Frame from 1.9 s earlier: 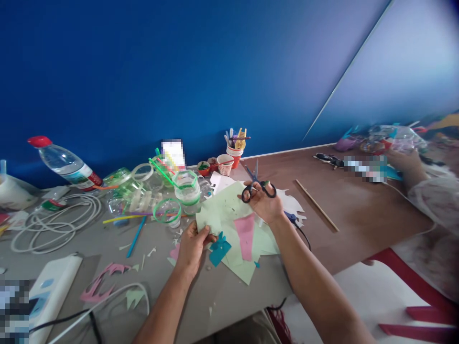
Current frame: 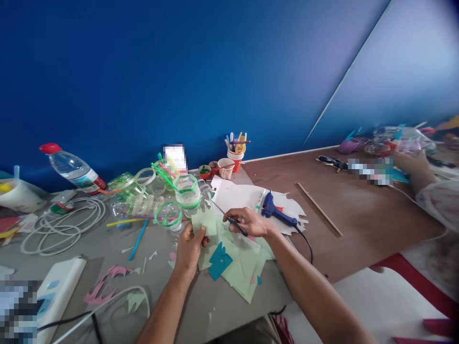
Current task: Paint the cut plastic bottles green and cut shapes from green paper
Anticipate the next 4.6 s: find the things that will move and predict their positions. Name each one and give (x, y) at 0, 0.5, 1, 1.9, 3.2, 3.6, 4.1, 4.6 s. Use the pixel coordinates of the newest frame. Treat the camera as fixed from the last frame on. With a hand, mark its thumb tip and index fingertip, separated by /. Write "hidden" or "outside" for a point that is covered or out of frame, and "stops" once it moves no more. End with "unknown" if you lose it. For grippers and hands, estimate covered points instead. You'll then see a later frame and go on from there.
black-handled scissors: (228, 218) (225, 224) (225, 225) (224, 225) (222, 225) (224, 225) stops
right hand: (228, 228)/(225, 224) (222, 233)/(221, 229) (223, 234)/(221, 230) (221, 234)/(221, 231) (217, 233)/(219, 231) (218, 235)/(221, 230) (221, 235)/(222, 230) (223, 234)/(227, 232)

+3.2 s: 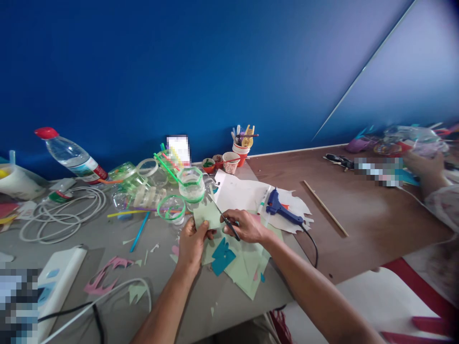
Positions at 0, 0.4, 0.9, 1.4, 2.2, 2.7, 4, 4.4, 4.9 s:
black-handled scissors: (226, 220) (228, 220) (228, 220) (231, 219) (237, 211) (236, 214) (238, 221) stops
right hand: (221, 228)/(223, 226) (222, 230)/(224, 225) (224, 230)/(226, 225) (227, 230)/(230, 227) (237, 220)/(234, 217) (236, 226)/(232, 221) (238, 231)/(234, 226) stops

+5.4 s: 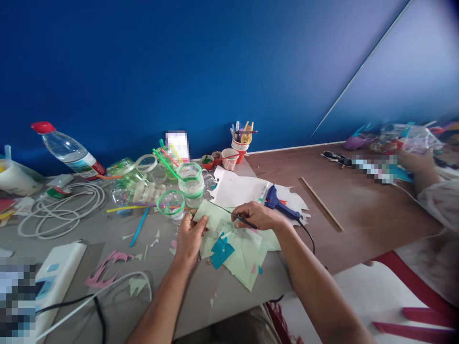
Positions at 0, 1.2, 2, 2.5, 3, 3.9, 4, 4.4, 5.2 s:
black-handled scissors: (236, 216) (235, 215) (229, 204) (232, 200) (225, 212) (223, 218) stops
small light green paper piece: (210, 215) (216, 219) (214, 218) (212, 211) (196, 207) stops
left hand: (208, 215)/(203, 214) (213, 219)/(211, 215) (212, 216)/(200, 208) (217, 218)/(214, 216) (204, 213)/(200, 212) (206, 212)/(203, 212) (206, 212)/(202, 212) stops
right hand: (234, 226)/(234, 224) (234, 225)/(235, 223) (224, 218)/(221, 205) (228, 211)/(224, 201) (230, 225)/(221, 220) (221, 227)/(217, 224) stops

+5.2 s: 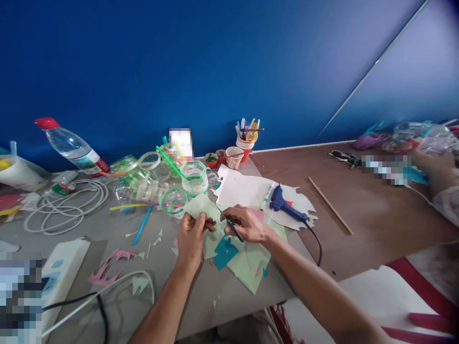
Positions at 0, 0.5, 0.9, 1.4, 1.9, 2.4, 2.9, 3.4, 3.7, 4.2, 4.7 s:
black-handled scissors: (227, 219) (226, 219) (227, 218) (228, 220) (229, 226) (229, 229) (229, 230) (229, 230) (228, 230) (227, 226) (232, 225)
small light green paper piece: (202, 207) (201, 206) (202, 206) (202, 205) (204, 206) (205, 208) (206, 210) (206, 210) (205, 210) (207, 209) (212, 207)
left hand: (206, 212)/(203, 213) (203, 212)/(200, 213) (202, 212)/(199, 211) (199, 211)/(194, 209) (195, 210)/(190, 210) (189, 211)/(190, 210) (189, 212)/(192, 210) (189, 212)/(192, 210) (188, 212)/(192, 210) (192, 211)/(193, 210) (199, 212)/(198, 209)
right hand: (222, 229)/(222, 224) (223, 231)/(223, 224) (225, 232)/(224, 224) (227, 237)/(226, 227) (227, 243)/(227, 233) (227, 246)/(226, 236) (227, 247)/(226, 235) (227, 246)/(225, 235) (226, 246)/(225, 236) (229, 242)/(225, 232) (231, 241)/(227, 231)

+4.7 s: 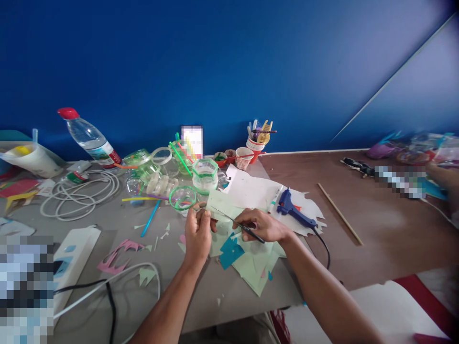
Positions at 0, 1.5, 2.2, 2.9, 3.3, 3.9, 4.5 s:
left hand: (209, 209)/(207, 206) (221, 212)/(221, 218) (219, 213)/(220, 223) (221, 214)/(217, 224) stops
right hand: (239, 240)/(234, 230) (237, 239)/(229, 230) (239, 237)/(228, 228) (239, 233)/(228, 226) (239, 233)/(227, 226) (237, 232)/(227, 226) (234, 231)/(227, 226)

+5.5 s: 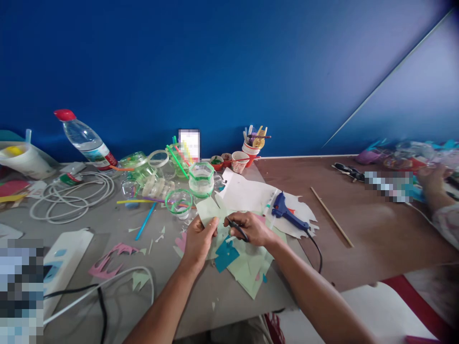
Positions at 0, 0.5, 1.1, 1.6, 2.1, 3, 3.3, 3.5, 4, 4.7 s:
black-handled scissors: (230, 222) (250, 202) (245, 203) (239, 207) (236, 215) (232, 218) (231, 218) (231, 218) (232, 219) (234, 223)
small light green paper piece: (208, 210) (221, 217) (223, 209) (212, 211) (207, 204) (209, 205) (209, 206) (209, 206) (210, 204) (212, 208)
left hand: (219, 217)/(214, 225) (227, 224)/(220, 232) (230, 223)/(227, 220) (220, 217)/(218, 215) (211, 212)/(207, 211) (214, 213)/(210, 215) (214, 213)/(210, 215) (213, 213)/(210, 217) (210, 211)/(205, 215) (206, 209)/(201, 213)
right hand: (227, 233)/(225, 229) (244, 219)/(238, 201) (231, 215)/(236, 202) (243, 218)/(232, 210) (237, 227)/(229, 219) (229, 229)/(225, 222) (228, 228)/(225, 223) (228, 227)/(225, 223) (229, 228)/(226, 225) (233, 236)/(231, 229)

